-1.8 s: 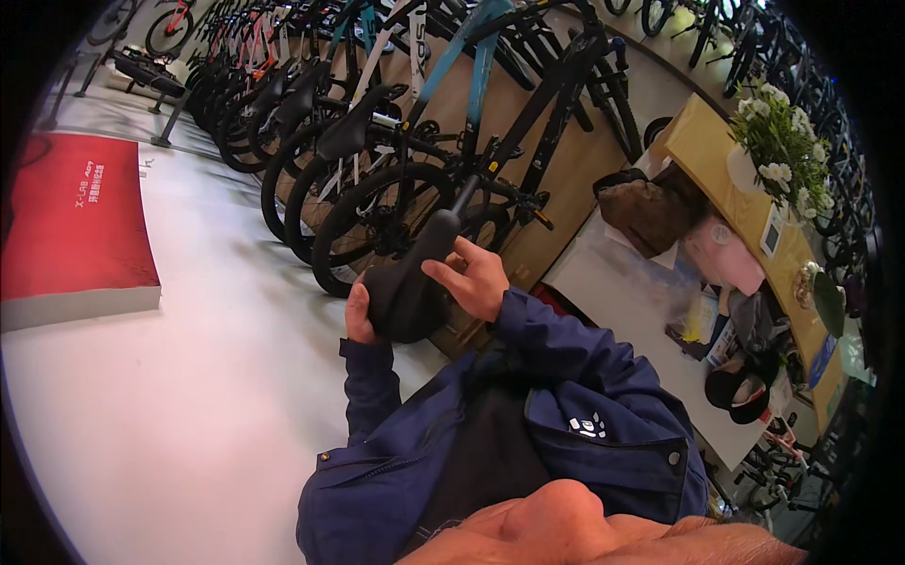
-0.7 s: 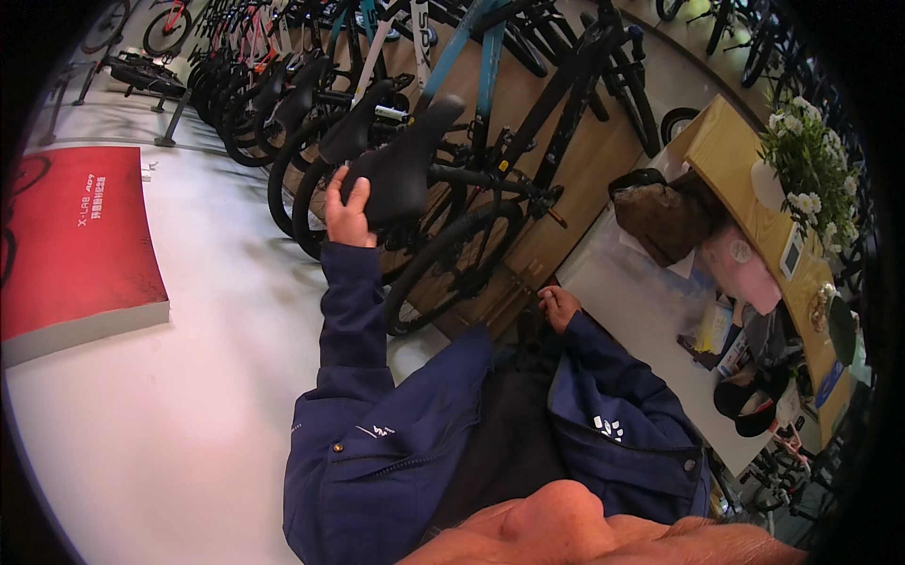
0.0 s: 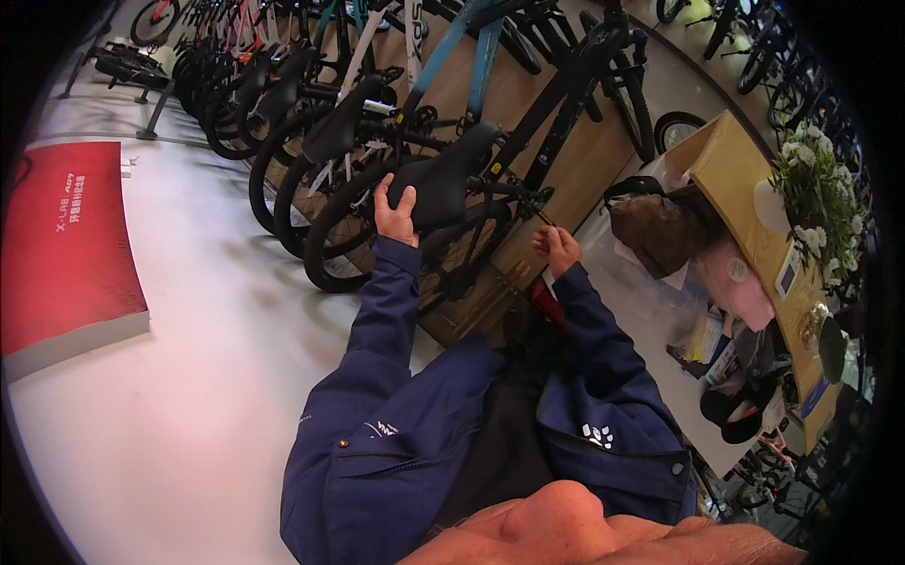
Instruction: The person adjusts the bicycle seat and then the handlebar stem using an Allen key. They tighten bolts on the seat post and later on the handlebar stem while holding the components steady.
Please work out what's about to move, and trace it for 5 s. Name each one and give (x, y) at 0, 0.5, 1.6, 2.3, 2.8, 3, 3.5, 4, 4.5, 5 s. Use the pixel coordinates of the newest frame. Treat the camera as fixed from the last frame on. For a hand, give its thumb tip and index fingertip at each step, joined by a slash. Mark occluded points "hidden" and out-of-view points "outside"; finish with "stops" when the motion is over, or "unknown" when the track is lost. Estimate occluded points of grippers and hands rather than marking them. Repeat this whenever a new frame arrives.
black mountain bike: (512, 167) (510, 169) (506, 167) (503, 172) (506, 167) (510, 163) (502, 149) (477, 142) (469, 136) (470, 135)
silver Allen key: (539, 230) (507, 214) (502, 209) (504, 213) (502, 207) (506, 212) (535, 224) (559, 232) (548, 231) (547, 235)
left hand: (407, 187)/(389, 174) (412, 191)/(395, 177) (411, 193)/(394, 180) (413, 193)/(395, 180) (414, 194)/(397, 181) (417, 194)/(398, 181) (434, 196)/(412, 181) stops
right hand: (550, 227)/(540, 227) (533, 220)/(523, 217) (528, 218)/(519, 215) (529, 217)/(523, 215) (535, 211)/(524, 211) (527, 216)/(519, 226) (539, 231)/(542, 221) (565, 223)/(557, 235) (546, 231)/(554, 225) (549, 233)/(551, 238)

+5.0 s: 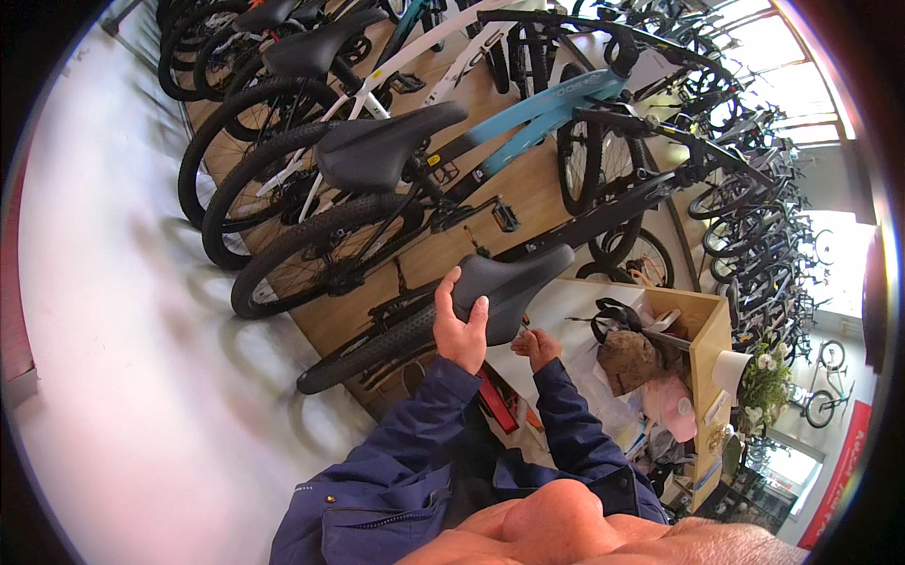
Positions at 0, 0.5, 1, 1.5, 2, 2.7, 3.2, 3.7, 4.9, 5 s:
black mountain bike: (544, 247) (556, 257) (558, 270) (553, 278) (547, 282) stops
silver Allen key: (522, 331) (514, 330) (495, 298) (488, 294) (473, 286) (471, 284) stops
left hand: (483, 298)/(457, 269) (479, 294)/(456, 264) (470, 284)/(458, 254) (485, 338)/(492, 295) (477, 291)/(479, 264) (468, 291)/(475, 264) stops
right hand: (526, 331)/(522, 333) (531, 325)/(514, 334) (517, 312)/(506, 309) (511, 308)/(504, 300) (478, 294)/(477, 290) (473, 291)/(474, 289) (470, 290)/(471, 287) (465, 289)/(454, 297) (470, 289)/(463, 291) (469, 290)/(462, 290)

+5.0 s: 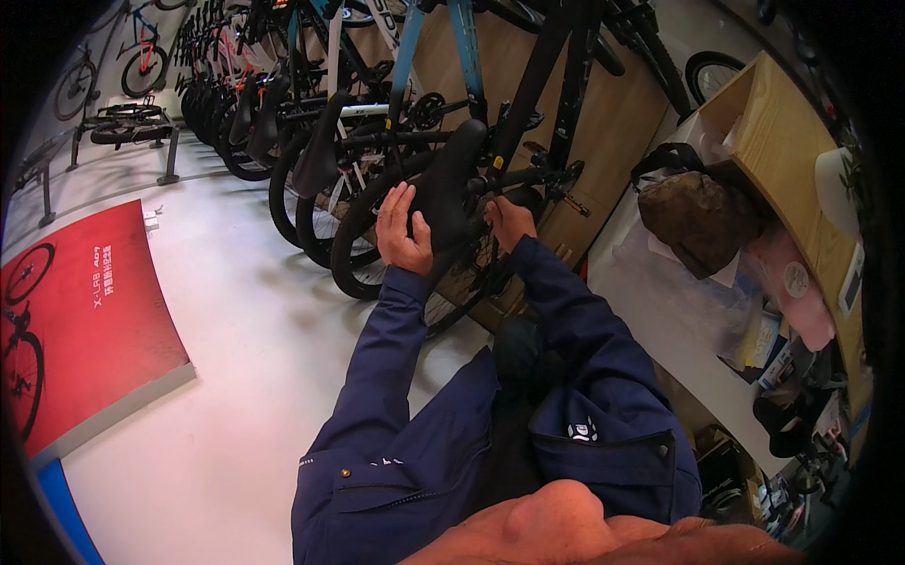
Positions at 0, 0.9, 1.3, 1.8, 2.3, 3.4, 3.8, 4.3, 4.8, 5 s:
silver Allen key: (485, 198) (477, 210) (488, 201) (487, 198) (488, 198) (477, 218) (489, 200) stops

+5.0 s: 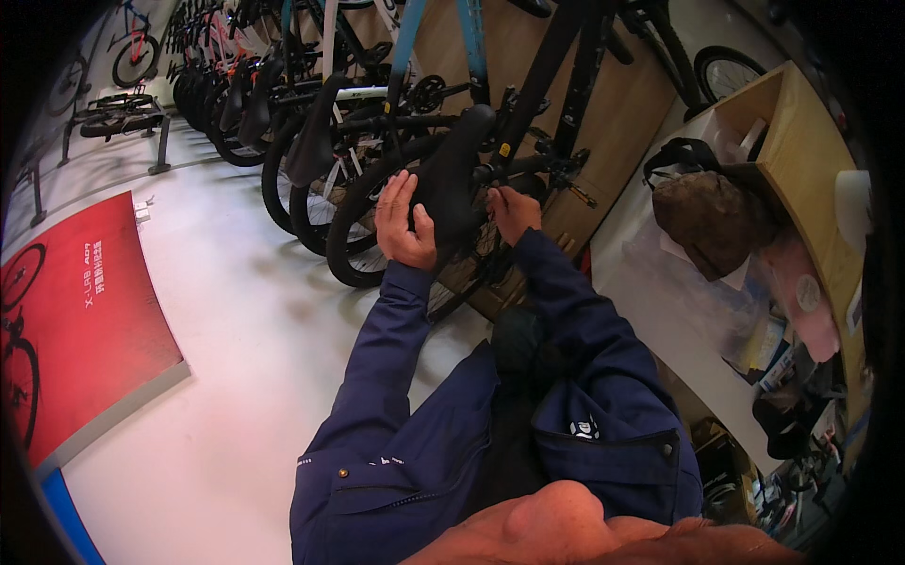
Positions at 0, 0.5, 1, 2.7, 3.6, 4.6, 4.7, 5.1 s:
black mountain bike: (513, 148) (513, 148) hidden (511, 147) (515, 148) (526, 173) (529, 177) (531, 237)
silver Allen key: (491, 188) (474, 228) (478, 206) (494, 195) (491, 192) (465, 224) (465, 225) (554, 304)
right hand: (492, 192)/(493, 198) (477, 223)/(471, 240) (487, 202)/(476, 214) (494, 196)/(494, 197) (491, 198)/(494, 205) (468, 215)/(461, 229) (471, 218)/(463, 231) (560, 313)/(559, 300)

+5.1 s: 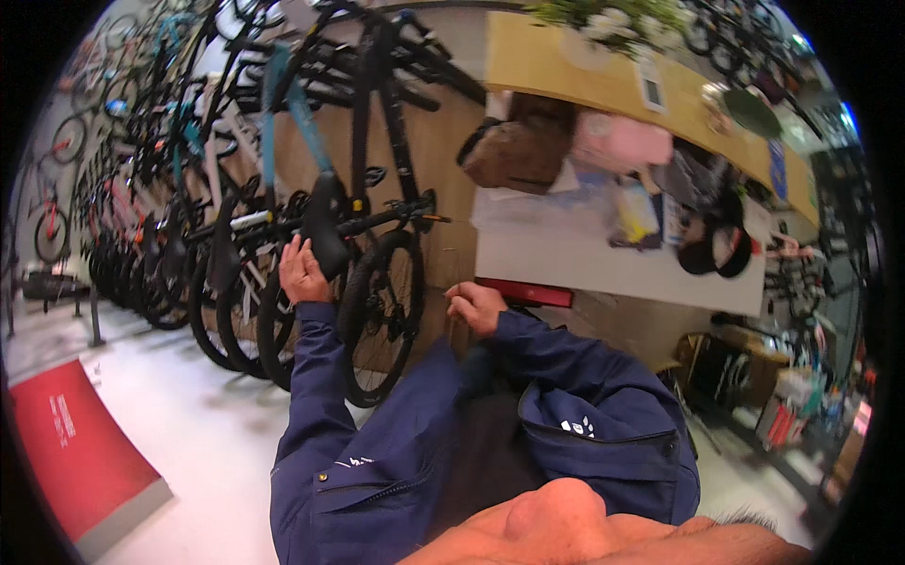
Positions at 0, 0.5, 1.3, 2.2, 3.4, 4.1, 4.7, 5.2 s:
black mountain bike: (368, 212) (390, 211) (814, 372) hidden hidden hidden hidden hidden
silver Allen key: (447, 297) (632, 443) (780, 388) (741, 373) (803, 337) (823, 292) hidden hidden
left hand: (308, 252)/(306, 241) (308, 235)/(304, 228) (667, 304)/(656, 303) (740, 318)/(730, 313) (806, 296)/(802, 285) (807, 233)/(802, 228) (813, 188)/(810, 186) (800, 144)/(798, 143)
right hand: (454, 299)/(450, 293) (642, 494)/(657, 477) (769, 421)/(774, 408) (738, 380)/(736, 372) (803, 342)/(799, 337) (821, 297)/(820, 294) unknown

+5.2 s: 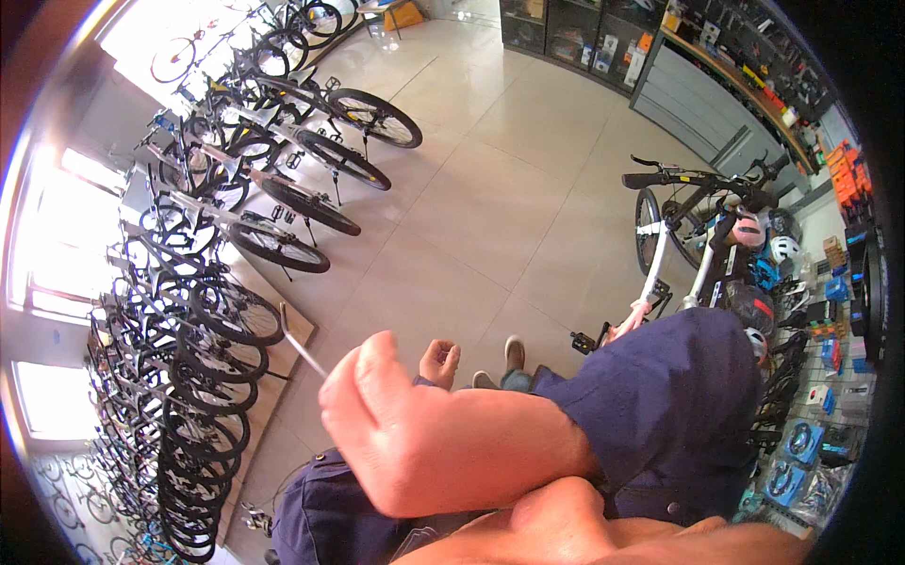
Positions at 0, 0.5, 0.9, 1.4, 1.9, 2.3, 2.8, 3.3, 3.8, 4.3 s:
silver Allen key: (300, 347) (508, 88) (488, 30) (458, 22) (446, 20) (442, 19) hidden hidden hidden hidden
left hand: (456, 347)/(453, 350) (475, 225)/(472, 228) (466, 162)/(464, 167) (422, 85)/(416, 95) (407, 55)/(405, 61) (379, 45)/(381, 50) (339, 43)/(340, 47) (311, 40)/(314, 41) (267, 61)/(272, 61) (245, 91)/(251, 87)
right hand: (441, 375)/(406, 362) (570, 139)/(553, 105) (516, 38)/(514, 31) (532, 101)/(541, 109) (511, 76)/(520, 82) (444, 19)/(449, 22) (423, 42)/(429, 44) (353, 19)/(358, 20) (310, 40)/(316, 39) (274, 78)/(279, 75)

